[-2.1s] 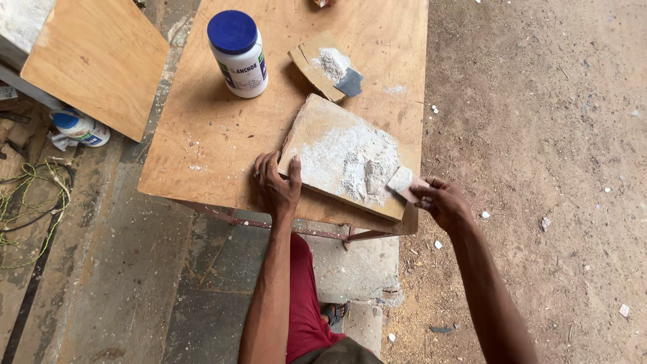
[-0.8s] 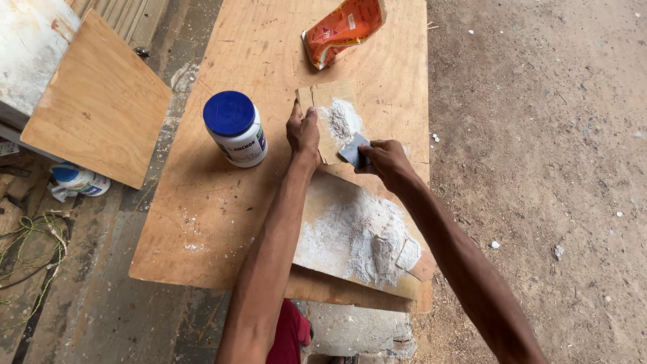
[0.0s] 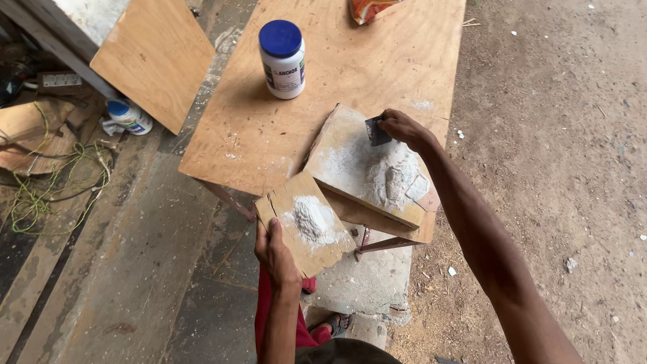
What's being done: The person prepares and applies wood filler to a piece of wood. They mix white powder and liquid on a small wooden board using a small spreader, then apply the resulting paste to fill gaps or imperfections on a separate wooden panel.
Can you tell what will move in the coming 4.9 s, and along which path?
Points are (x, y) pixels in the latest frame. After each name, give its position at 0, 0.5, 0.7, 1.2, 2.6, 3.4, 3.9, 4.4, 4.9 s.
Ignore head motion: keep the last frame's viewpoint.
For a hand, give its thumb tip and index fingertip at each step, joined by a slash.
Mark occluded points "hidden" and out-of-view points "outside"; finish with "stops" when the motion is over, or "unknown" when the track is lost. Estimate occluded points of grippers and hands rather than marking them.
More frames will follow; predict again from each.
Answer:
small cracked board with white powder: (305, 223) (307, 282) (321, 287) (346, 259) (354, 245) (350, 250) (345, 257) (316, 256) (312, 119)
dark grey metal scraper: (377, 130) (328, 145) (336, 136) (342, 163) (345, 207) (332, 218) (359, 249) (397, 215) (404, 133)
left hand: (273, 221)/(268, 207) (278, 280)/(278, 269) (294, 281)/(289, 268) (327, 248)/(318, 232) (331, 233)/(319, 218) (326, 237)/(318, 223) (325, 251)/(334, 253) (284, 245)/(292, 238) (288, 103)/(294, 101)
right hand: (381, 122)/(381, 124) (335, 132)/(341, 134) (346, 127)/(346, 124) (361, 152)/(359, 160) (368, 198)/(369, 209) (348, 219)/(341, 215) (363, 260)/(363, 254) (410, 213)/(404, 209) (415, 133)/(411, 135)

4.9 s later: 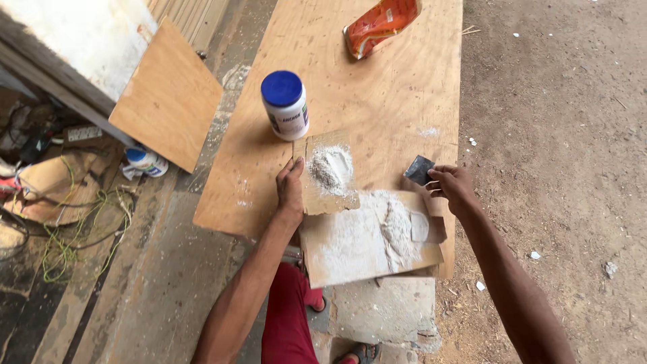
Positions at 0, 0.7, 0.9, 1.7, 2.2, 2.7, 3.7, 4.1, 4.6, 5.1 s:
large wooden mixing board: (366, 237) (366, 237) (366, 237) (358, 228) (365, 227) (368, 232) (368, 227) stops
small cracked board with white powder: (326, 172) (353, 122) stops
dark grey metal scraper: (420, 171) (408, 144) stops
small pinkish-brown spreader: (428, 227) (428, 227) (425, 217) (401, 203) (415, 209) (411, 215) (416, 217) (405, 200) (394, 230) (410, 232)
left hand: (301, 160)/(307, 155) (337, 104)/(331, 115) (332, 104)/(328, 117) (348, 286)/(318, 223) (361, 283)/(323, 219) (351, 270)/(323, 217) (351, 279)/(330, 226) stops
right hand: (431, 171)/(427, 172) (442, 188)/(440, 187) (440, 222)/(437, 223) (414, 202)/(405, 206) (425, 206)/(420, 205) (420, 221)/(407, 216) (424, 212)/(425, 225) (424, 206)/(415, 202) (418, 233)/(399, 234) (429, 236)/(413, 230)

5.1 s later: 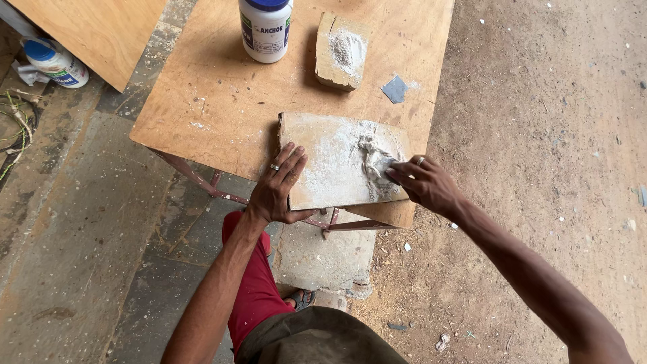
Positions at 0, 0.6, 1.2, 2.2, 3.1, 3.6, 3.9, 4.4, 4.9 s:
large wooden mixing board: (344, 162) (341, 166) (332, 100) (344, 40) (340, 35) stops
small pinkish-brown spreader: (387, 170) (382, 150) (363, 134) (384, 98) (373, 133) (369, 113) (366, 109) (334, 154) (343, 145)
left hand: (317, 212)/(303, 157) (314, 214)/(298, 162) (318, 193)/(298, 134) (251, 126)/(285, 77) (242, 129)/(279, 77) (239, 127)/(275, 78) (242, 133)/(281, 81) (238, 132)/(277, 78) (239, 126)/(275, 76)
right hand: (399, 180)/(385, 172) (397, 152)/(390, 150) (380, 133)/(371, 129) (388, 105)/(388, 101) (371, 135)/(365, 133) (374, 117)/(369, 115) (373, 111)/(373, 113) (348, 160)/(341, 155) (335, 154)/(340, 149)

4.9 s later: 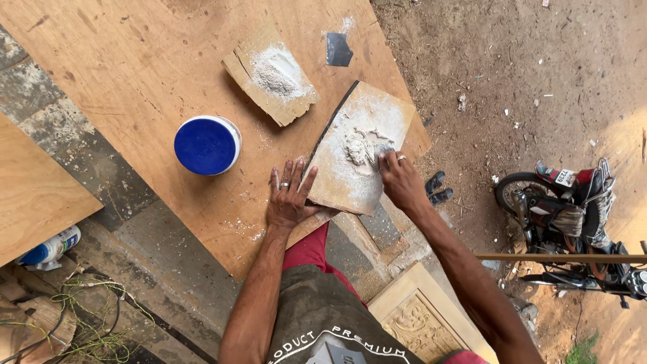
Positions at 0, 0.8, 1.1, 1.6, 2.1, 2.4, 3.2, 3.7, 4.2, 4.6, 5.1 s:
small pinkish-brown spreader: (382, 153) (384, 148) (381, 119) (372, 161) (393, 126) (391, 162) (381, 140) (384, 141) (366, 154) (365, 149) (386, 108)
right hand: (386, 168)/(382, 157) (384, 160)/(380, 151) (382, 125)/(381, 119) (384, 156)/(383, 167) (397, 140)/(398, 131) (394, 174)/(394, 170) (395, 144)/(389, 143) (393, 139)/(390, 143) (373, 144)/(370, 146) (375, 149)/(374, 147) (391, 110)/(393, 111)

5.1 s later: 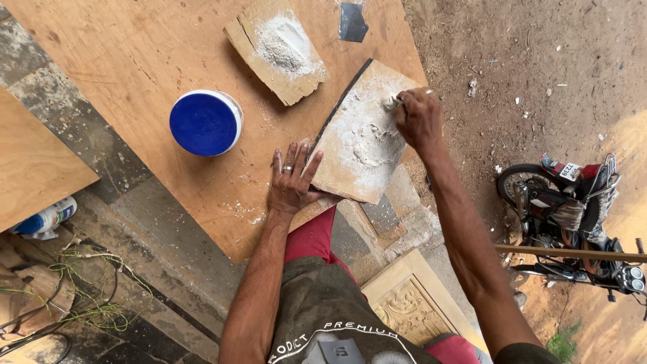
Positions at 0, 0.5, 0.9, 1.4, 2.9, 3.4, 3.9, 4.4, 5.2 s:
small pinkish-brown spreader: (392, 101) (398, 118) (383, 139) (372, 165) (388, 93) (386, 127) (394, 119) (372, 157) (403, 91)
right hand: (397, 104)/(399, 105) (410, 124)/(404, 123) (390, 147)/(386, 144) (385, 162)/(381, 166) (401, 91)/(398, 99) (396, 131)/(391, 130) (406, 127)/(401, 125) (383, 150)/(376, 156) (414, 97)/(407, 93)

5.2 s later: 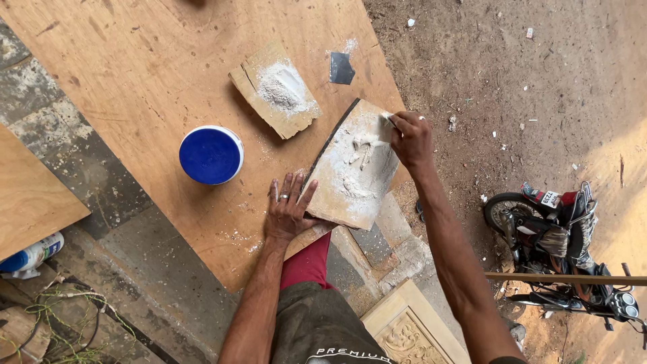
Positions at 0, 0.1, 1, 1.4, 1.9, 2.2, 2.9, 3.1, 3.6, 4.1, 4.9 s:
small pinkish-brown spreader: (387, 119) (387, 119) (384, 173) (350, 196) (365, 213) (379, 158) (394, 161) (394, 171) (389, 147) (377, 145) (368, 165)
right hand: (397, 124)/(391, 121) (395, 127)/(388, 123) (385, 185)/(384, 174) (376, 210)/(361, 212) (392, 215)/(380, 216) (420, 170)/(394, 176) (397, 166)/(401, 175) (392, 174)/(389, 188) (390, 152)/(390, 150) (388, 154)/(381, 147) (403, 164)/(378, 178)

